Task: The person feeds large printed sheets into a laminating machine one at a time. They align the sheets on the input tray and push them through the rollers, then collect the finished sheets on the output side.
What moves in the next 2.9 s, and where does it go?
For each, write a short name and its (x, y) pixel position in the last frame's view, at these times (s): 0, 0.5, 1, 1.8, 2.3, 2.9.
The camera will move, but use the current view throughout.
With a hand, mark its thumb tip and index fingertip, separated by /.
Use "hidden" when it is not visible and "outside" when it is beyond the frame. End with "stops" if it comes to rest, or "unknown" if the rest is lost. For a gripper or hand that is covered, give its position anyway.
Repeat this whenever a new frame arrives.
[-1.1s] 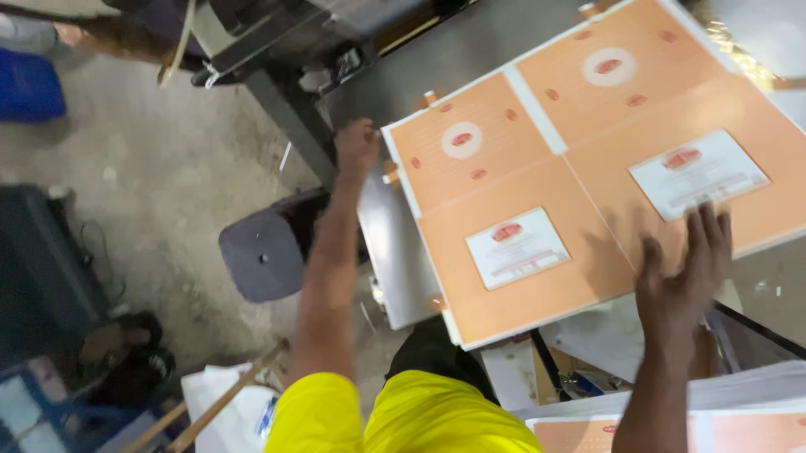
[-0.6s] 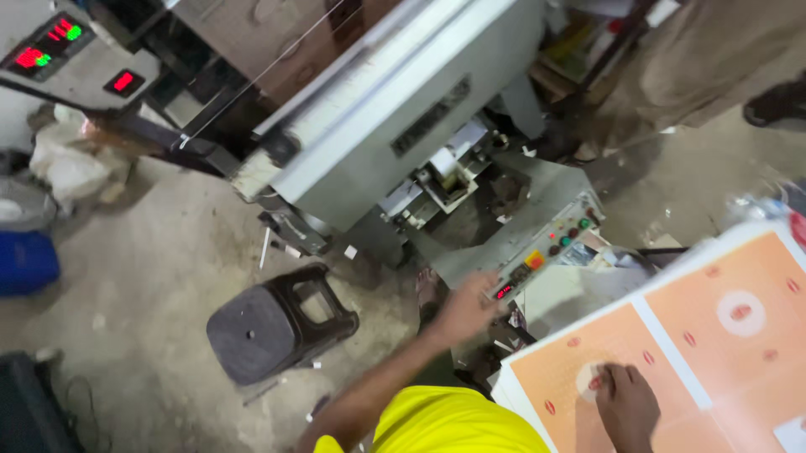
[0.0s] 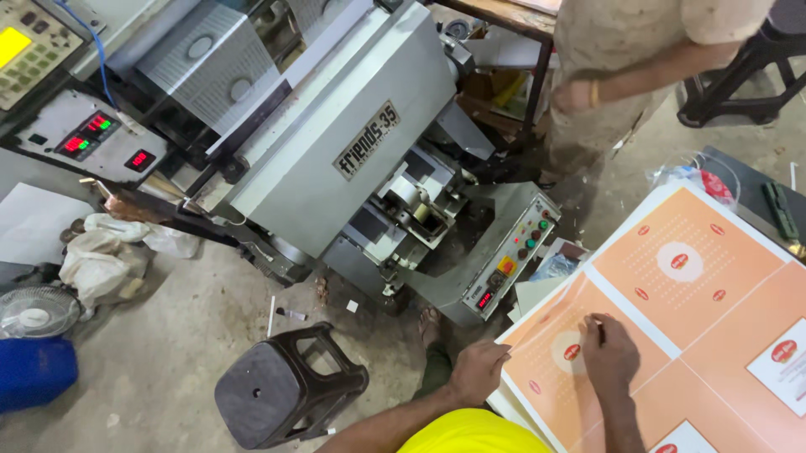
orange printed sheet: (680, 356) (606, 275) (481, 211) (381, 159) hidden hidden
orange printed sheet: hidden hidden (621, 287) (621, 287) (667, 362) (655, 350)
left hand: (507, 358)/(509, 350) (419, 224)/(423, 213) (362, 235)/(361, 234) (294, 195)/(290, 189) (504, 363)/(499, 324) (504, 343)/(511, 335)
right hand: (590, 317)/(597, 314) (584, 156)/(617, 126) (426, 165)/(438, 143) (554, 261)/(555, 253) (582, 324)/(585, 328) (612, 293)/(636, 278)

